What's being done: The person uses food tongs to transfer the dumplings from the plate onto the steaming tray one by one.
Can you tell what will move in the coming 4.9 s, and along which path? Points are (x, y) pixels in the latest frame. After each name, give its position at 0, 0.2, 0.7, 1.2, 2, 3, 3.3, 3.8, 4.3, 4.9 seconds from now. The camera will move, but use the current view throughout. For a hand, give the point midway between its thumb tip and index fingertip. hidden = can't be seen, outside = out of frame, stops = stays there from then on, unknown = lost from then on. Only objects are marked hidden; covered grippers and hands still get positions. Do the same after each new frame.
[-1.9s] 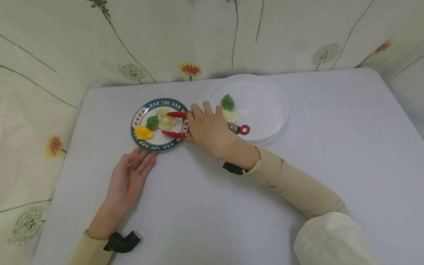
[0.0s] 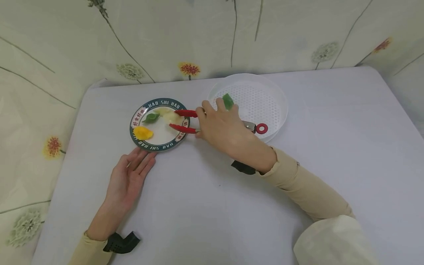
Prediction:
red food tongs: (198, 123) (206, 118) (224, 109) (245, 102) (261, 100) (249, 101) (230, 107) (207, 115) (193, 117) (183, 114)
cream-white dumpling: (172, 118) (178, 112) (194, 98) (216, 91) (237, 89) stops
right hand: (209, 125) (215, 122) (235, 114) (254, 108) (268, 104) (257, 107) (241, 113) (216, 119) (204, 119) (194, 116)

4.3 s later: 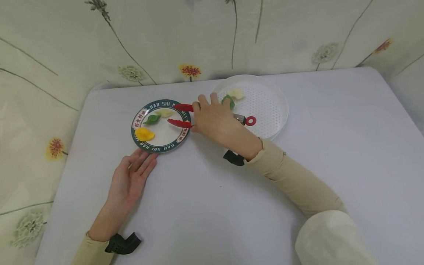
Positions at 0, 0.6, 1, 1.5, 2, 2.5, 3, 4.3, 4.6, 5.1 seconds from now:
red food tongs: (194, 118) (184, 115) (184, 116) (185, 117) (192, 117) (207, 115) (229, 111) (266, 111) (266, 111) (253, 110)
beige dumpling: (165, 113) (165, 113) (165, 113) (165, 115) (171, 115) (185, 110) (204, 105) (241, 103) stops
right hand: (205, 120) (195, 117) (194, 117) (195, 118) (202, 119) (217, 117) (238, 116) (273, 116) (273, 116) (262, 118)

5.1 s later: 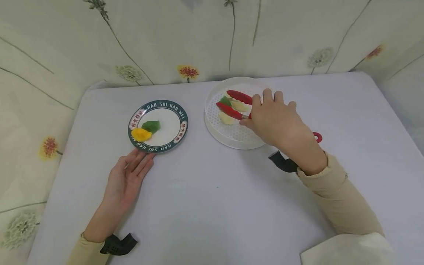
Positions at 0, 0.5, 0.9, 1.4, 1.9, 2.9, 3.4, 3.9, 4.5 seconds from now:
red food tongs: (250, 111) (205, 127) (189, 130) (182, 126) (173, 127) (185, 125) (204, 121) (226, 115) (260, 105)
green dumpling: (151, 126) (151, 126) (151, 126) (151, 126) (151, 126) (162, 123) (179, 117) (200, 109) (233, 94)
right hand: (259, 119) (216, 130) (200, 133) (192, 128) (183, 128) (196, 127) (213, 123) (235, 119) (268, 110)

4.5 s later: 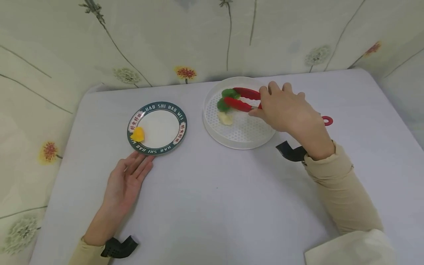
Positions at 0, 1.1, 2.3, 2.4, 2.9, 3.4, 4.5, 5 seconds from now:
red food tongs: (258, 105) (274, 106) (210, 122) (204, 124) (180, 136) (166, 134) (165, 133) (178, 131)
green dumpling: (231, 94) (249, 98) stops
yellow dumpling: (138, 135) (138, 135) (138, 135) (138, 135) (138, 135) (138, 135) (142, 134) (153, 131)
right hand: (266, 109) (281, 110) (220, 126) (215, 128) (192, 138) (177, 136) (175, 134) (188, 132)

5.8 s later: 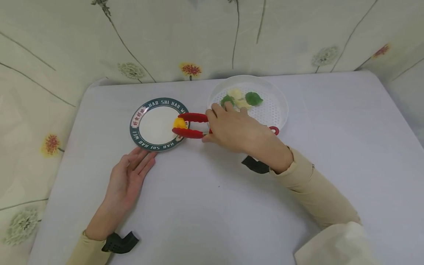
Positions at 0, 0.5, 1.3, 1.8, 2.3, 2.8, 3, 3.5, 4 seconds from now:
red food tongs: (207, 127) (238, 119) (271, 122) (274, 125) (272, 124) (243, 123) (218, 128) (197, 132) (183, 132)
yellow dumpling: (180, 124) (209, 112) (242, 113) (246, 116) (251, 117) stops
right hand: (216, 131) (248, 126) (278, 129) (279, 132) (279, 131) (252, 130) (230, 134) (209, 136) (196, 136)

